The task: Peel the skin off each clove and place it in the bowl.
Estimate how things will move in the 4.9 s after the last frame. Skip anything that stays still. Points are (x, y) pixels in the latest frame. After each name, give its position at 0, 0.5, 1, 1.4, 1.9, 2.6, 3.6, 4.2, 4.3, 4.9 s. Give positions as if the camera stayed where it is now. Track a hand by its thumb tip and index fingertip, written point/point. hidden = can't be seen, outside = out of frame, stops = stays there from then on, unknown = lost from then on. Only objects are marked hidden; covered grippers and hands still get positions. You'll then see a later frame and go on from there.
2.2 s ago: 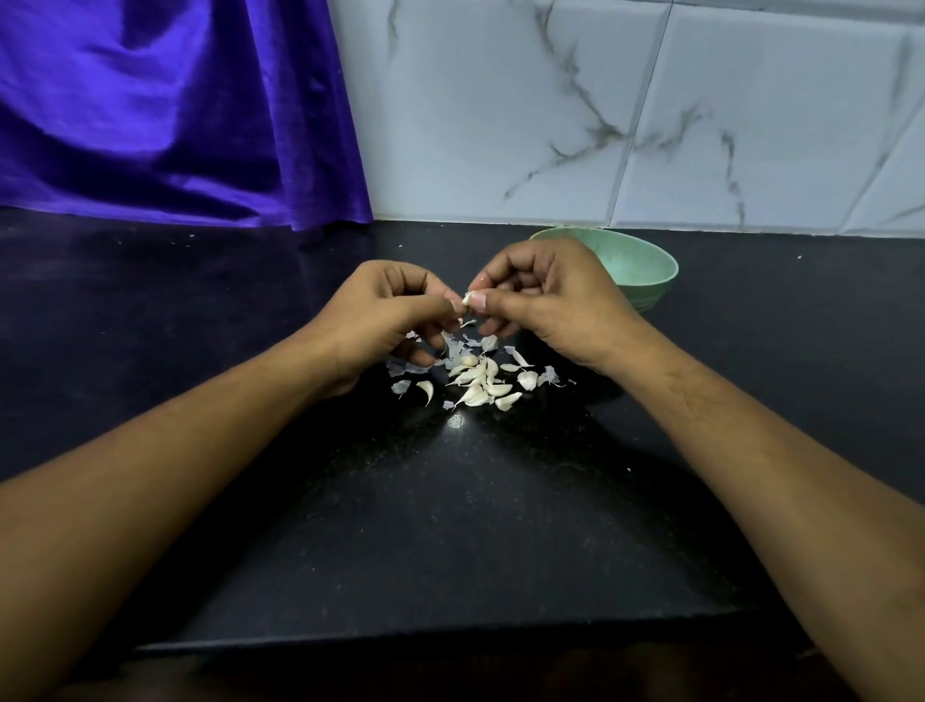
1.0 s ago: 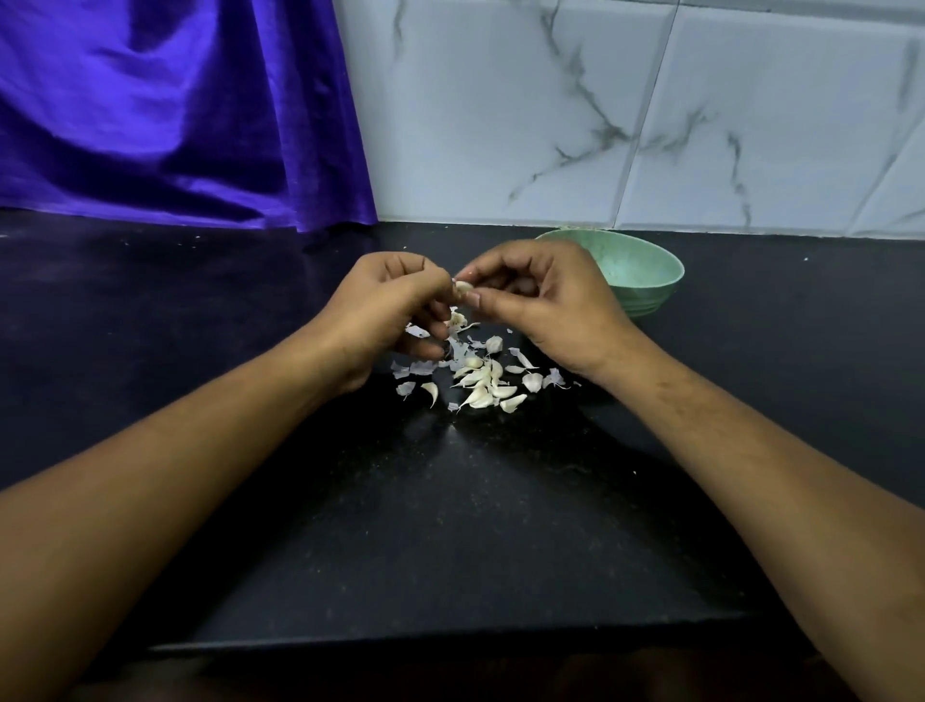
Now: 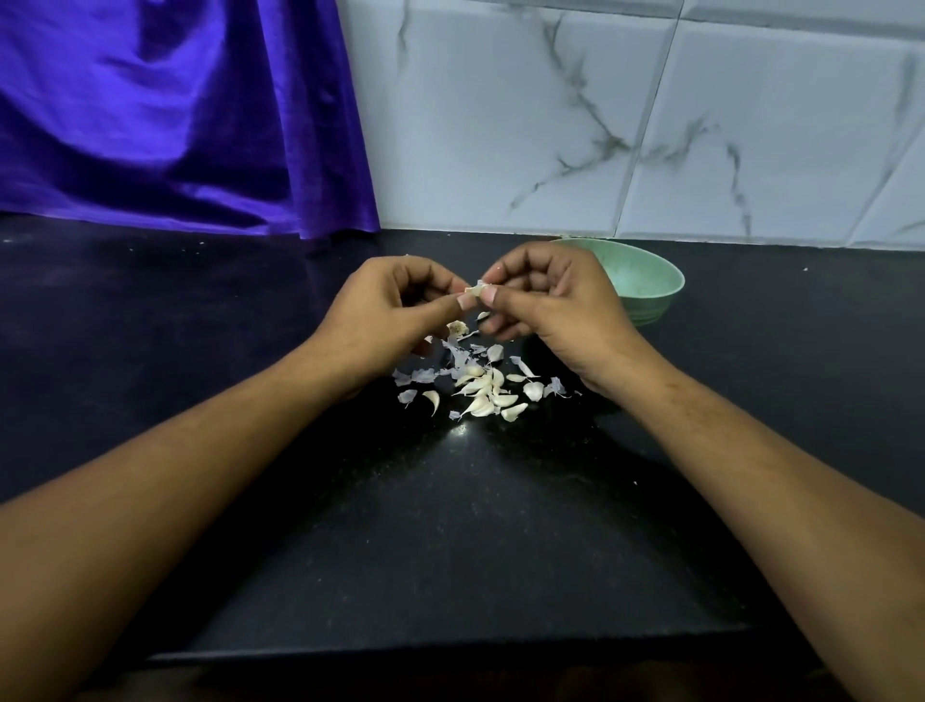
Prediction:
small pale garlic clove: (477, 290) (472, 288) (470, 295) (475, 294) (469, 309) (476, 291) (475, 270) (469, 259) (458, 239) (463, 275)
left hand: (472, 298)/(466, 301) (464, 285)/(455, 289) (468, 300)/(463, 275) (476, 299)/(472, 299) (470, 309)/(461, 309) (471, 294)/(468, 292) (469, 277)/(470, 265) (465, 270)/(466, 261) (456, 255)/(457, 245) (466, 286)/(464, 276)
right hand: (483, 296)/(487, 288) (472, 305)/(478, 298) (478, 302)/(478, 305) (483, 301)/(481, 308) (482, 314)/(475, 326) (488, 298)/(478, 309) (485, 280)/(474, 287) (478, 278)/(472, 286) (469, 295)/(472, 301) (483, 296)/(480, 277)

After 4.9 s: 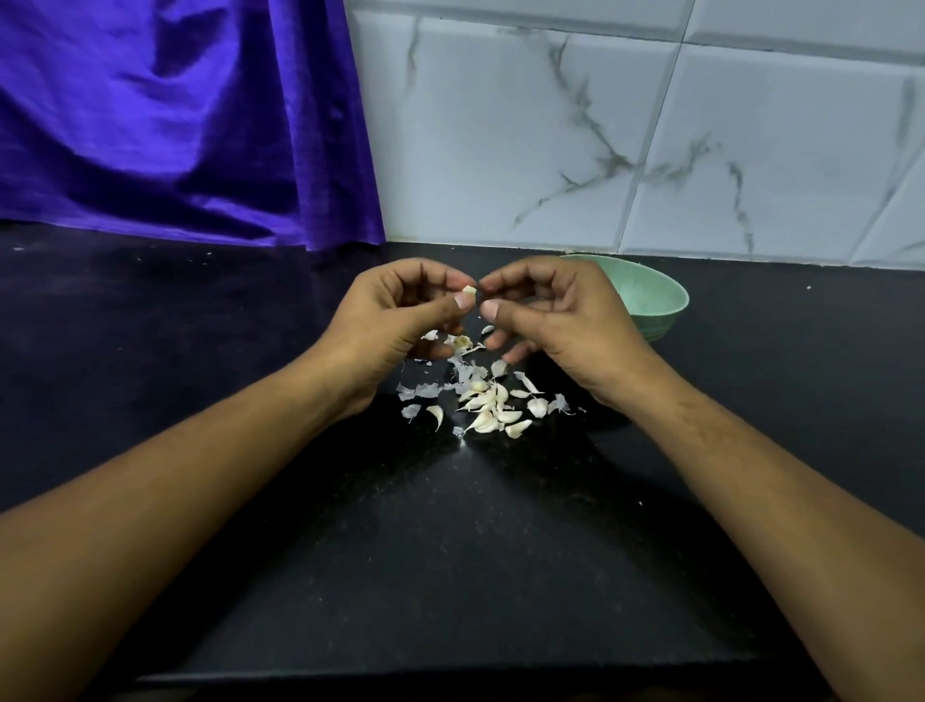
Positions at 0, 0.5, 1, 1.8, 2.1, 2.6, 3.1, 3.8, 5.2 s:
small pale garlic clove: (468, 291) (477, 296) (478, 300) (476, 315) (471, 321) (494, 274) (477, 308) (472, 322) hidden
left hand: (472, 302)/(469, 292) (476, 303)/(472, 300) (472, 307)/(469, 311) (463, 317)/(459, 330) (453, 324)/(457, 336) (450, 320)/(454, 333) (470, 312)/(463, 316) (456, 323)/(458, 335) (436, 306)/(443, 304)
right hand: (488, 312)/(486, 293) (482, 313)/(485, 296) (481, 316)/(480, 292) (475, 331)/(474, 317) (475, 336)/(470, 321) (490, 293)/(495, 274) (480, 317)/(479, 305) (471, 327)/(472, 320) (430, 420)/(441, 406)

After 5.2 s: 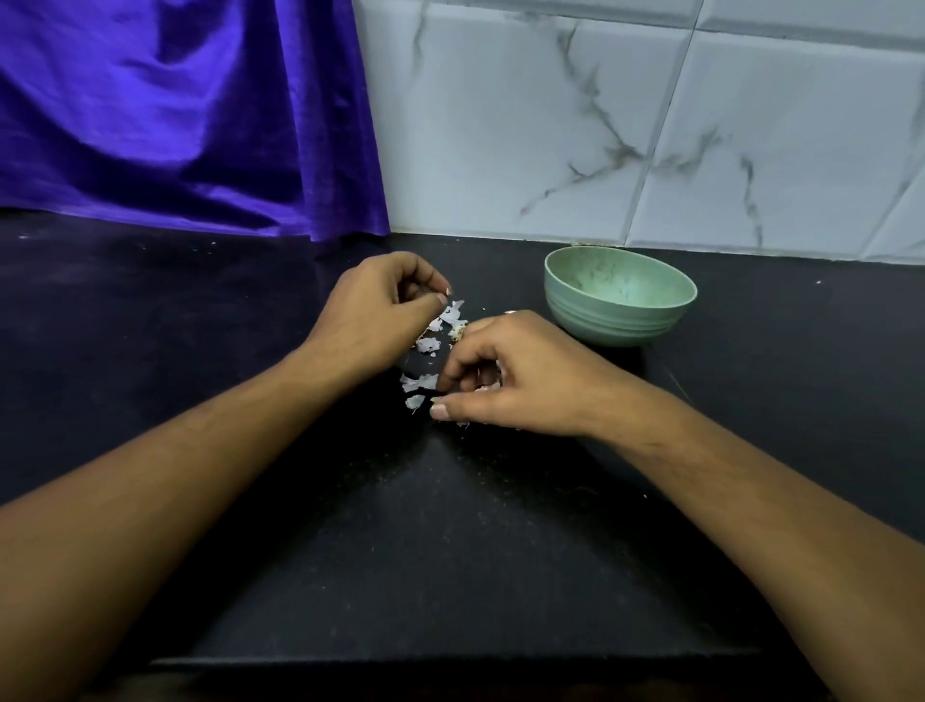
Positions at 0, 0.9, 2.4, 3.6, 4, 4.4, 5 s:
slender curved garlic clove: (438, 400) (484, 302) (477, 288) (471, 295) (487, 272) (500, 275) (487, 294)
left hand: (441, 296)/(448, 294) (475, 305)/(479, 313) (470, 292)/(475, 301) (461, 304)/(471, 302) (462, 303)/(470, 312) (457, 287)/(453, 313) (484, 294)/(471, 300)
right hand: (434, 410)/(445, 396) (485, 312)/(486, 304) (483, 296)/(482, 282) (477, 307)/(475, 290) (489, 284)/(487, 268) (501, 285)/(495, 269) (491, 303)/(488, 288)

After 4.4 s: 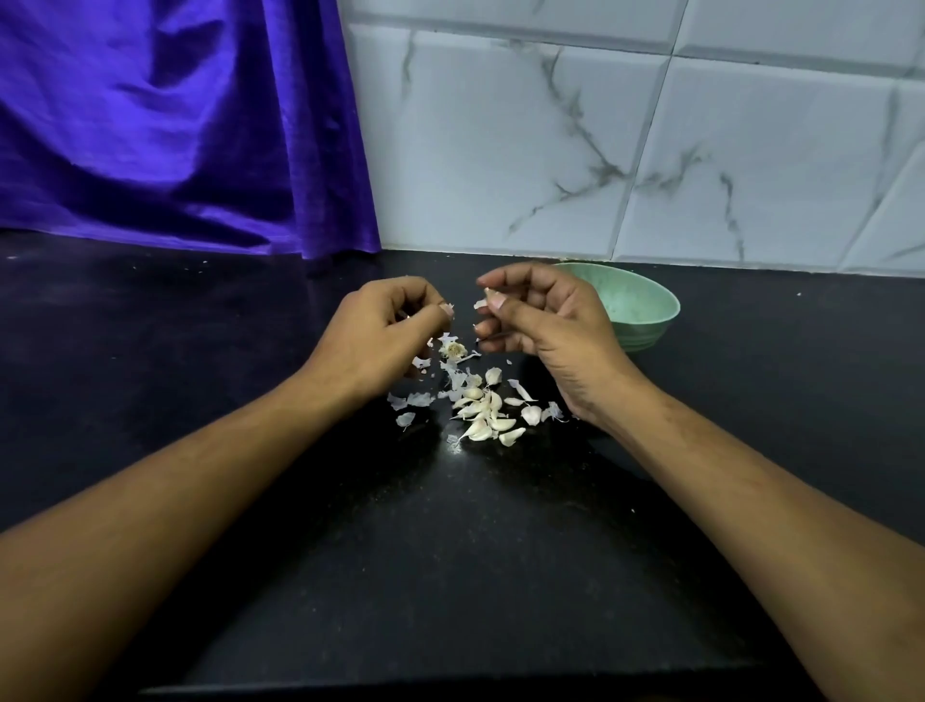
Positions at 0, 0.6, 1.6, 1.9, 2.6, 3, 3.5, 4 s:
slender curved garlic clove: (488, 294) (476, 312) (467, 319) (468, 320) (463, 318) (474, 301) (474, 313) (474, 309)
left hand: (447, 306)/(442, 331) (472, 313)/(460, 319) (465, 323)/(460, 331) (464, 325)/(460, 332) (458, 324)/(452, 336) (451, 326)/(450, 341) (473, 322)/(463, 314) (450, 317)/(450, 327)
right hand: (489, 304)/(484, 288) (480, 321)/(477, 307) (477, 325)/(468, 315) (476, 325)/(466, 317) (472, 324)/(465, 315) (475, 310)/(474, 298) stops

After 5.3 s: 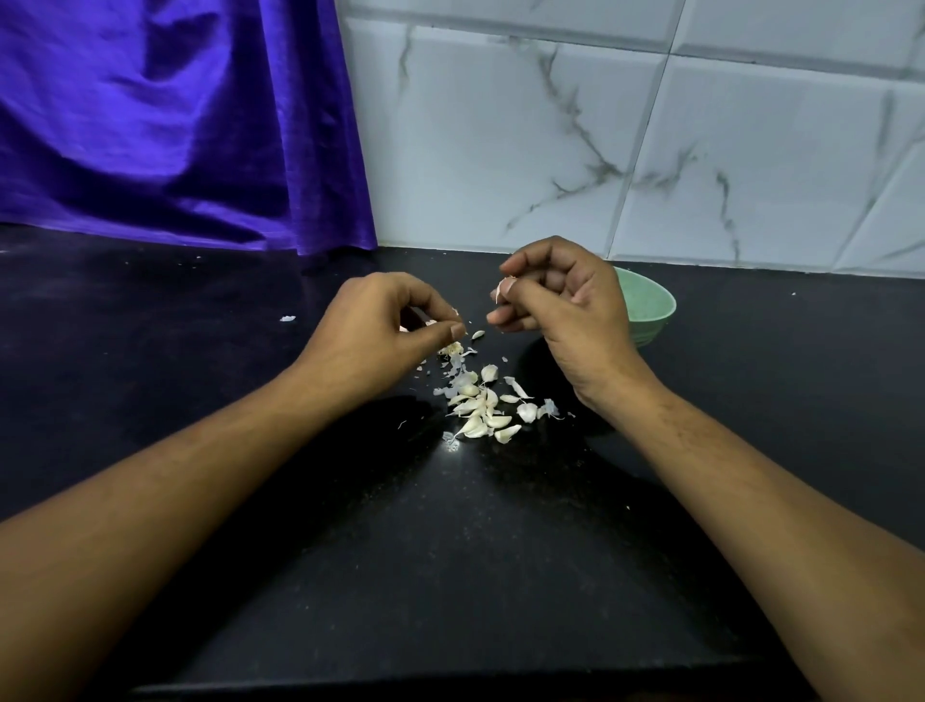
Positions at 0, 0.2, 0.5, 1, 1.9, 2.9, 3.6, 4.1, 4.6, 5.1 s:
slender curved garlic clove: (500, 288) (495, 294) (488, 290) (484, 302) (469, 295) (470, 309) (464, 320) (470, 318) (470, 302) (460, 278)
left hand: (464, 324)/(454, 330) (466, 318)/(424, 332) (458, 308)/(451, 331) (468, 317)/(423, 348) (465, 310)/(454, 306) (472, 317)/(463, 308) (471, 319)/(459, 319) (469, 322)/(470, 316) (465, 308)/(464, 302) (450, 285)/(460, 278)
right hand: (506, 286)/(507, 276) (501, 291)/(499, 280) (492, 292)/(489, 281) (484, 306)/(486, 297) (470, 320)/(477, 310) (476, 316)/(475, 318) (473, 321)/(469, 323) (484, 323)/(480, 329) (477, 315)/(473, 315) (478, 312)/(476, 319)

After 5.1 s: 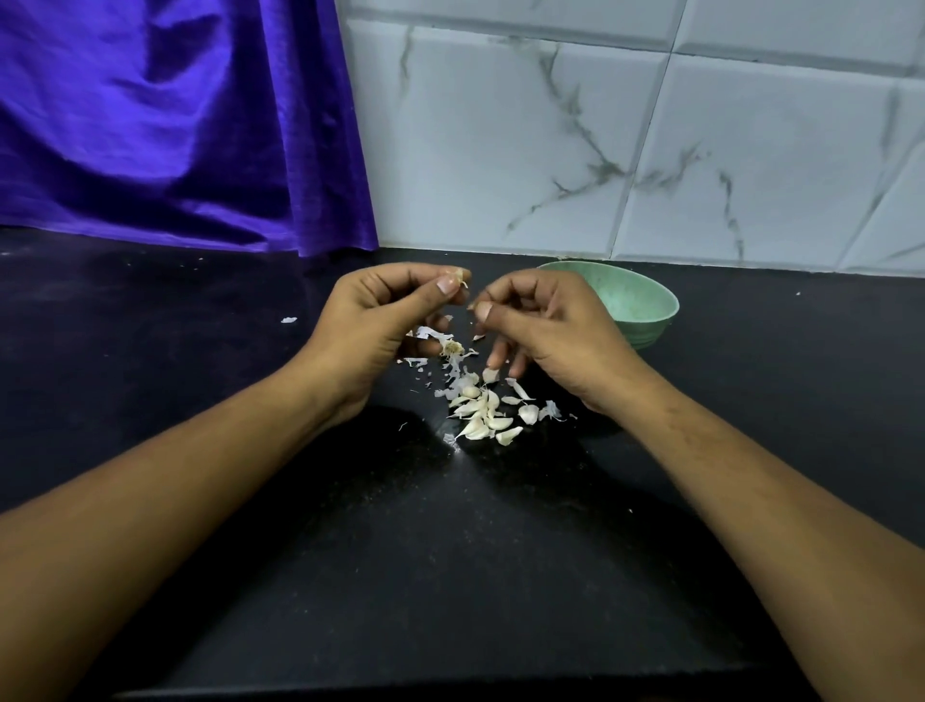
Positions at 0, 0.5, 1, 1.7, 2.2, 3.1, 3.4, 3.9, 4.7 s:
slender curved garlic clove: (461, 279) (465, 294) (475, 305) (471, 304) (466, 306) (490, 292) (497, 287) (507, 268) hidden
left hand: (451, 286)/(461, 279) (469, 305)/(464, 296) (475, 314)/(473, 308) (471, 301)/(472, 300) (464, 294)/(456, 300) (452, 289)/(445, 333) (466, 305)/(456, 328) (471, 319)/(465, 327) (474, 334)/(454, 336)
right hand: (479, 313)/(477, 320) (477, 317)/(486, 291) (480, 308)/(475, 296) (473, 312)/(490, 294) (462, 324)/(472, 303) (493, 301)/(503, 289) (489, 297)/(485, 284) (513, 275)/(511, 263) (559, 241)/(576, 255)

